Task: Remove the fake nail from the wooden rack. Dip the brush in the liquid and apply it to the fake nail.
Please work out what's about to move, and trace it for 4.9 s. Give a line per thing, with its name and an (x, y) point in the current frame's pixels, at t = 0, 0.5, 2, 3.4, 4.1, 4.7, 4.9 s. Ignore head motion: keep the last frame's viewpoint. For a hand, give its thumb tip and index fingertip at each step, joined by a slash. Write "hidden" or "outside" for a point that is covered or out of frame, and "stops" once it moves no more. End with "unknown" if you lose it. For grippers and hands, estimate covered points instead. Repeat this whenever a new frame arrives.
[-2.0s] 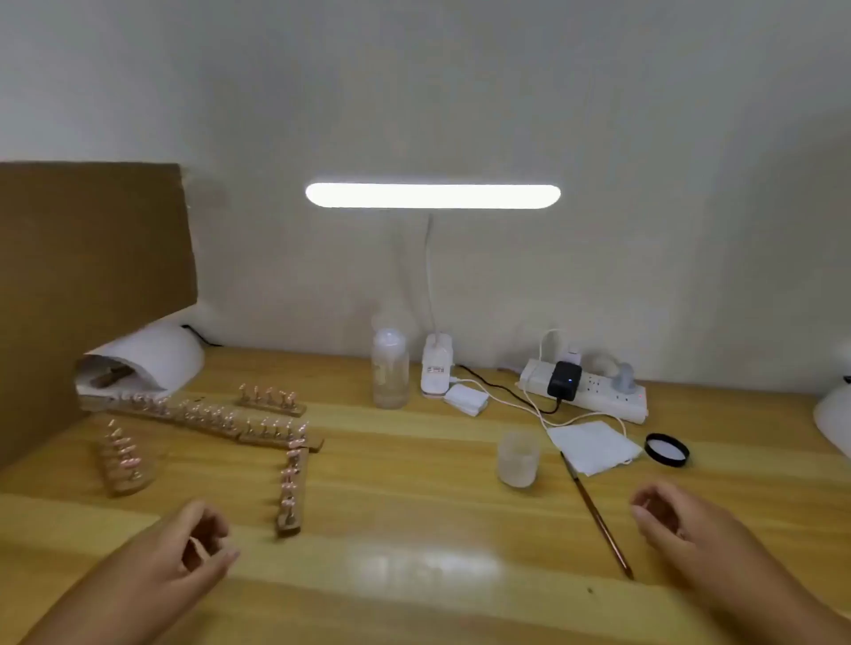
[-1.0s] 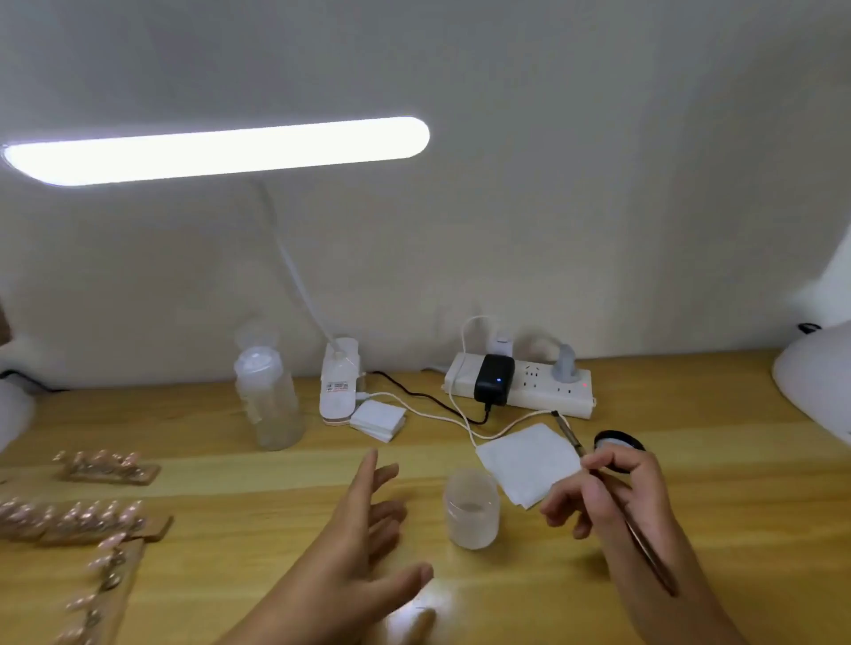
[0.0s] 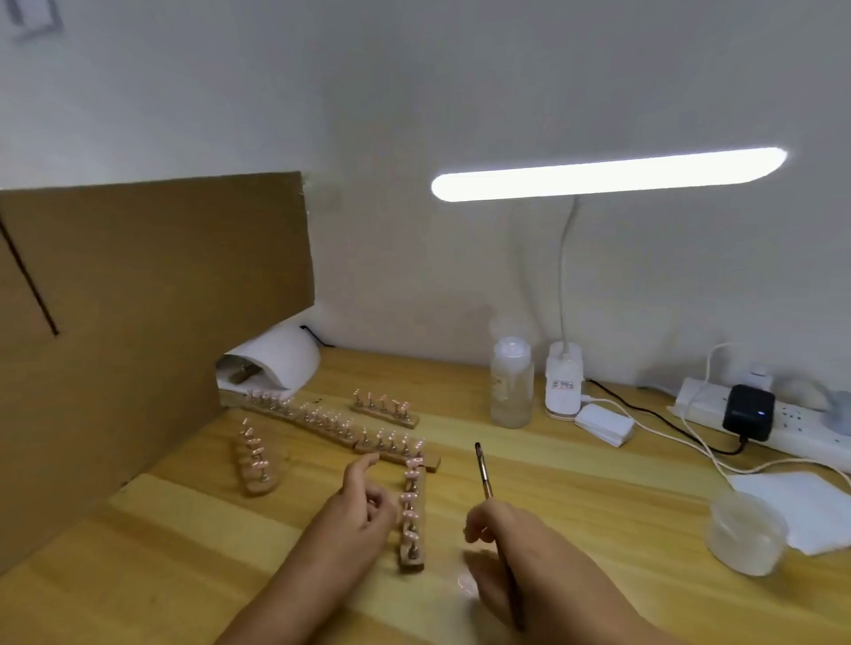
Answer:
brown nail brush: (499, 535) outside outside outside outside outside outside
wooden nail rack: (414, 519) (522, 575) outside outside stops
small frosted jar: (746, 532) (746, 532) (746, 532) (762, 573) (733, 552) (721, 529) (719, 524)
pink fake nail on metal stand: (415, 467) (549, 520) (748, 628) (677, 527) (661, 519) (653, 512) (658, 517)
pink fake nail on metal stand: (414, 481) (541, 537) outside stops
pink fake nail on metal stand: (411, 503) (523, 555) outside stops
left hand: (404, 490)/(379, 441) (525, 612)/(519, 490) outside/(756, 630) (690, 537)/(695, 539) (675, 528)/(682, 523) (669, 520)/(682, 512) (672, 529)/(682, 523)
right hand: (468, 545)/(459, 517) (785, 550)/(785, 523) outside (822, 570)/(808, 556) outside/(850, 529) outside (842, 553)/(825, 539)

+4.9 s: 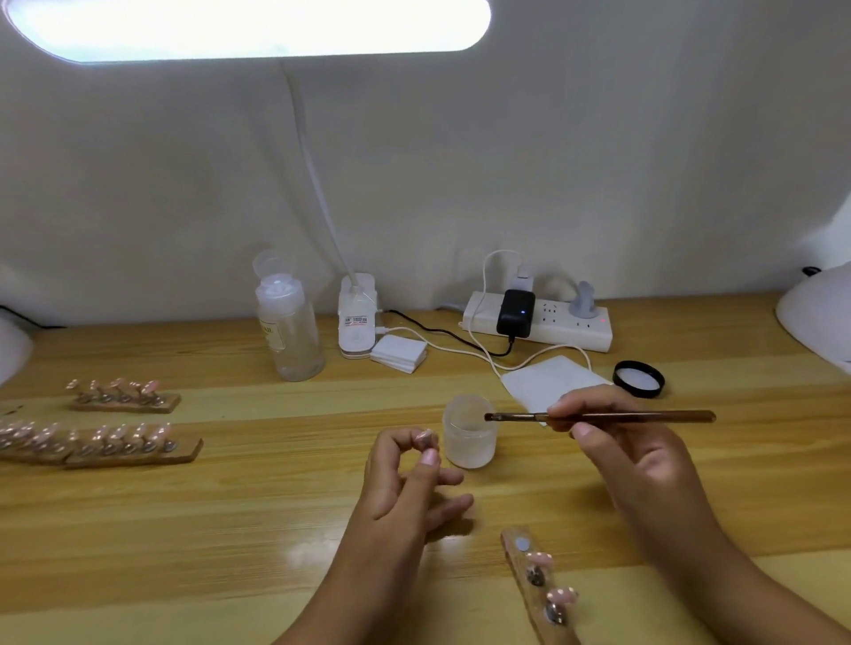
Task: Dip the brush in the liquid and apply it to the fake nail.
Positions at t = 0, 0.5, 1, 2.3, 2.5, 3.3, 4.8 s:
brown nail brush: (600, 418) (612, 411) (607, 403) (587, 432) (596, 426) (578, 428) (607, 414)
pink fake nail on metal stand: (424, 439) (460, 455) (476, 467) (495, 489) (499, 492) (498, 498) (506, 504)
left hand: (433, 448)/(442, 439) (467, 474)/(477, 476) (482, 488)/(485, 484) (503, 502)/(494, 498) (499, 502)/(497, 500) (498, 506)/(499, 507) (513, 518)/(511, 506)
right hand: (565, 424)/(550, 417) (582, 419)/(564, 407) (582, 407)/(562, 398) (578, 435)/(562, 441) (588, 428)/(569, 434) (574, 409)/(556, 432) (598, 408)/(581, 413)

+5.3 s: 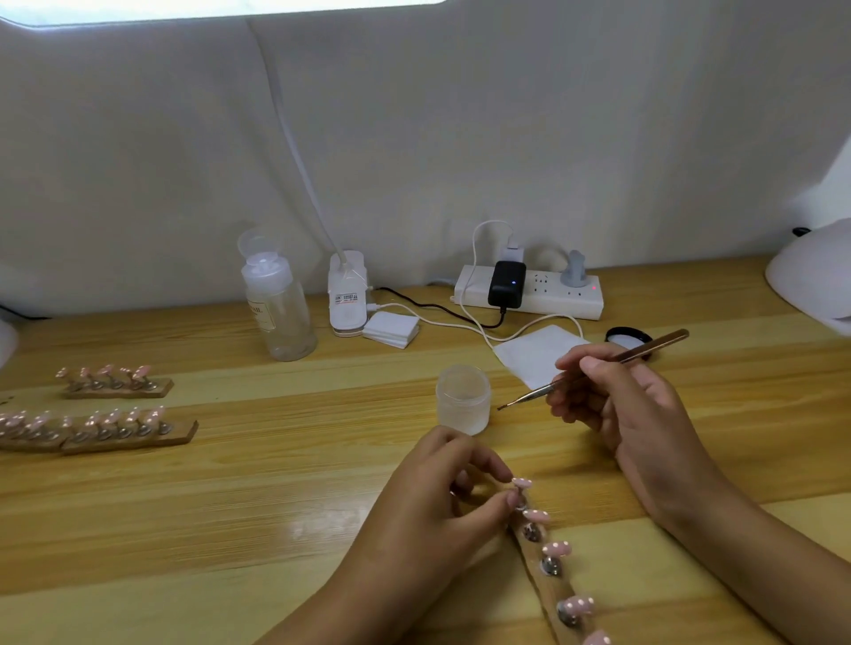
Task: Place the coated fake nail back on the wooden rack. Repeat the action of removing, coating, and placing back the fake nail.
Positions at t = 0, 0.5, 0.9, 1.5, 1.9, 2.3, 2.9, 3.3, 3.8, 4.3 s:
brown nail brush: (593, 371) (598, 361) (618, 353) (604, 377) (573, 394) (571, 390) (609, 367) (588, 375) (576, 390) (585, 378)
small frosted jar: (463, 399) (463, 399) (463, 399) (463, 399) (487, 403) (484, 400) (464, 398) stops
pink fake nail on metal stand: (535, 523) (533, 516) (457, 425) (416, 392) (446, 407) (449, 409) (442, 409) (484, 434) (480, 443) (485, 441)
left hand: (522, 497)/(518, 483) (554, 532)/(533, 513) (471, 439)/(471, 437) (426, 403)/(436, 396) (453, 422)/(459, 419) (457, 427)/(464, 421) (452, 427)/(459, 421) (483, 450)/(488, 441) (485, 453)/(482, 454) (489, 453)/(486, 449)
right hand: (580, 358)/(557, 364) (588, 358)/(558, 361) (600, 352)/(571, 343) (563, 379)/(551, 368) (536, 400)/(519, 396) (542, 395)/(523, 397) (587, 364)/(562, 359) (578, 374)/(566, 376) (569, 393)/(555, 398) (566, 371)/(556, 381)

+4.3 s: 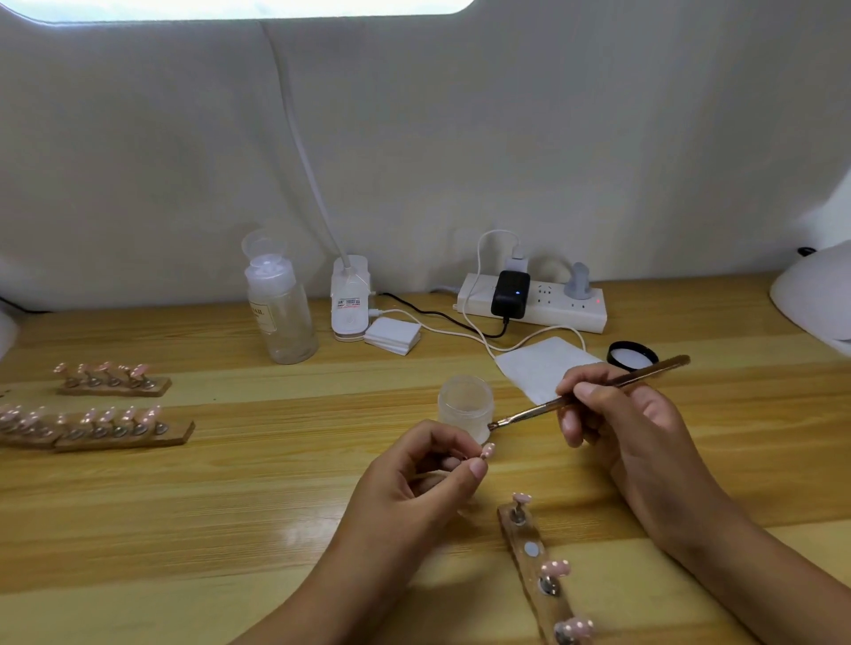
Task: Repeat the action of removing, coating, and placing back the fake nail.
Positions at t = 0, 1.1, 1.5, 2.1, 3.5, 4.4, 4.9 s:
brown nail brush: (589, 392) (577, 401) (575, 397) (584, 395) (581, 410) stops
pink fake nail on metal stand: (485, 453) (493, 472) stops
left hand: (489, 467)/(486, 461) (491, 479)/(495, 477) stops
right hand: (569, 385)/(560, 395) (574, 383)/(556, 404) (567, 381)/(549, 397) (580, 378)/(562, 399) (573, 403)/(557, 412) (566, 395)/(554, 406) (566, 393)/(557, 408)

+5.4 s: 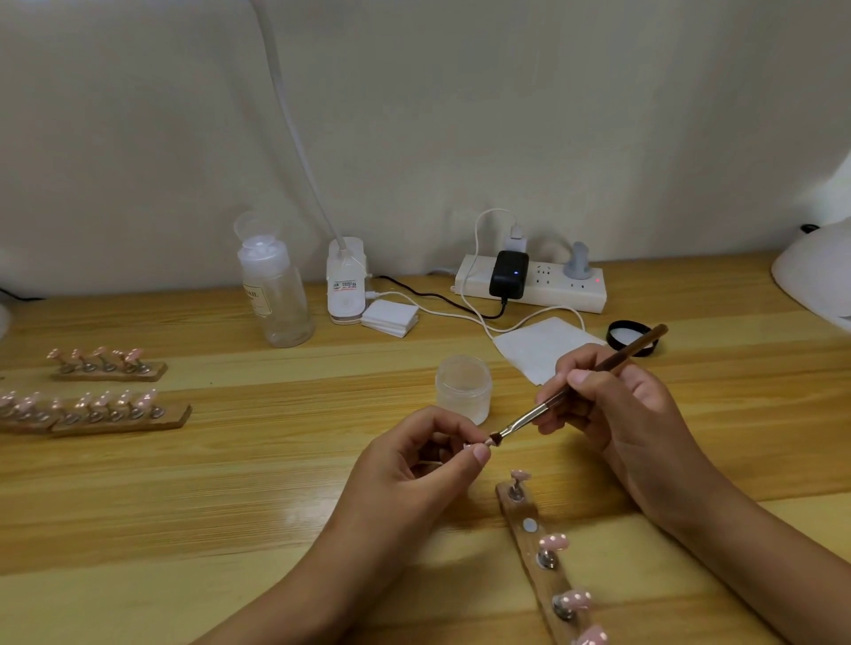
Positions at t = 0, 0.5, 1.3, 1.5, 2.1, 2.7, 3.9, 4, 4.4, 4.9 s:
brown nail brush: (578, 384) (583, 381) (597, 369) (600, 367) (595, 367) (598, 355) (572, 389) (567, 390) (568, 371) (598, 352)
small frosted jar: (463, 387) (463, 387) (463, 387) (463, 387) (463, 387) (463, 387) (480, 389) (487, 392) (485, 390) (466, 388)
pink fake nail on metal stand: (484, 443) (484, 434) (473, 431) (475, 440) (534, 511) stops
pink fake nail on metal stand: (551, 549) (551, 549) (551, 549) (551, 549) (551, 549) (558, 537) (449, 390) (455, 394) (461, 400) (443, 389)
left hand: (490, 451)/(493, 448) (489, 454)/(487, 445) (488, 446)/(487, 425) (502, 459)/(488, 450) (535, 522)/(550, 505) (570, 585)/(555, 583) (456, 395)/(460, 404) (458, 400)/(468, 407) (467, 410)/(473, 415) (448, 392)/(452, 401)
right hand: (566, 373)/(553, 384) (565, 369)/(557, 380) (581, 364)/(567, 363) (587, 360)/(573, 358) (580, 359)/(569, 360) (586, 350)/(554, 353) (548, 393)/(525, 392) (541, 392)/(518, 393) (551, 375)/(532, 372) (596, 346)/(576, 340)

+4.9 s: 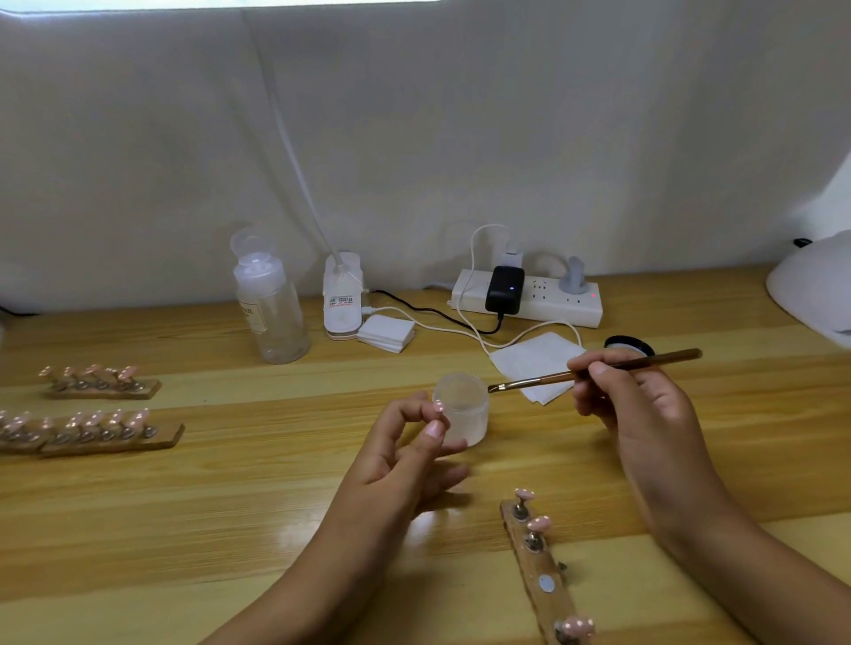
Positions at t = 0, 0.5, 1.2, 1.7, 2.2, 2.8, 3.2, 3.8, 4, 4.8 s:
brown nail brush: (594, 371) (589, 382) (588, 375) (568, 397) (584, 388) (575, 396) (585, 386) (573, 404) (589, 387) (568, 402)
pink fake nail on metal stand: (439, 410) (456, 429) (469, 440) (478, 452) (476, 444) (475, 447) (481, 453) (494, 475) (488, 463) (472, 461)
left hand: (443, 413)/(448, 421) (461, 449)/(466, 448) (479, 452)/(473, 450) (480, 467)/(481, 463) (478, 467)/(478, 471) (481, 471)/(476, 475) (480, 470)/(481, 464) (487, 479)/(491, 475) (487, 475)/(486, 469) (490, 476)/(478, 475)
right hand: (592, 364)/(572, 359) (575, 386)/(560, 379) (589, 363)/(583, 370) (559, 383)/(561, 391) (578, 371)/(578, 379) (578, 387)/(560, 388) (584, 367)/(569, 379) (565, 380)/(560, 400) (585, 367)/(573, 377) (566, 388)/(554, 401)

